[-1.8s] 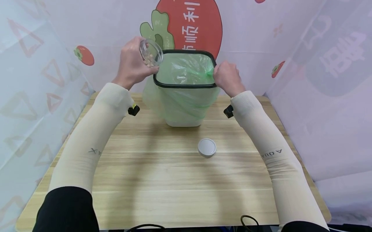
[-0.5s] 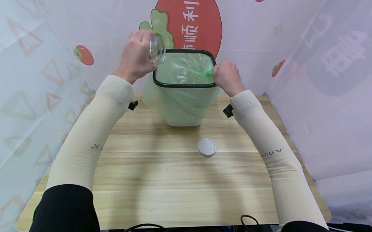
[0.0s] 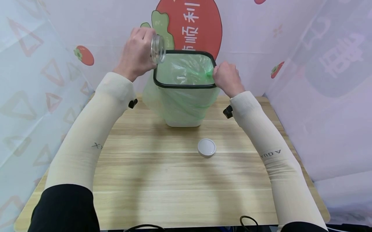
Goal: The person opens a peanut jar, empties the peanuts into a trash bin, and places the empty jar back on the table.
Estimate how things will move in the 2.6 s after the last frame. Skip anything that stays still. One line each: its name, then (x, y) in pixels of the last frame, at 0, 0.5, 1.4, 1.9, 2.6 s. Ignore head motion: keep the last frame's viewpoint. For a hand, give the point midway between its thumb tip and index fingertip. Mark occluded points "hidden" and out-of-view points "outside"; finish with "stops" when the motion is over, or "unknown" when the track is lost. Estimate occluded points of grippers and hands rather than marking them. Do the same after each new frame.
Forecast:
clear plastic jar: (155, 49) (157, 49) (163, 50) (167, 52) (167, 49)
peanuts: (155, 59) (157, 59) (162, 61) (169, 66) hidden
left hand: (151, 48) (151, 46) (157, 40) (161, 43) (163, 36)

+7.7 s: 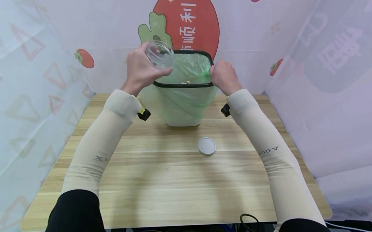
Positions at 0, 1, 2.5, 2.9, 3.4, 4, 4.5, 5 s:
clear plastic jar: (159, 56) (155, 61) (161, 90) (164, 101) (164, 114) (166, 124) (168, 128) (171, 131)
left hand: (162, 58) (160, 63) (168, 95) (171, 104) (170, 116) (170, 125) (172, 129) (173, 133)

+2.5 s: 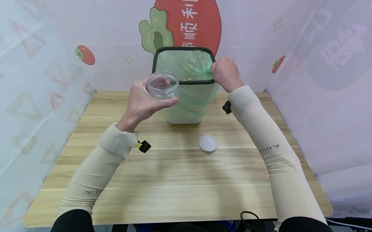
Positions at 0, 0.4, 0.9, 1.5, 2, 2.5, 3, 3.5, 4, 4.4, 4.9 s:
clear plastic jar: (162, 87) (166, 98) (166, 111) (167, 121) (169, 125) (172, 129) (176, 131) (178, 133) (180, 133) stops
left hand: (169, 92) (172, 101) (171, 113) (171, 123) (173, 127) (175, 130) (177, 133) (178, 134) (180, 134) stops

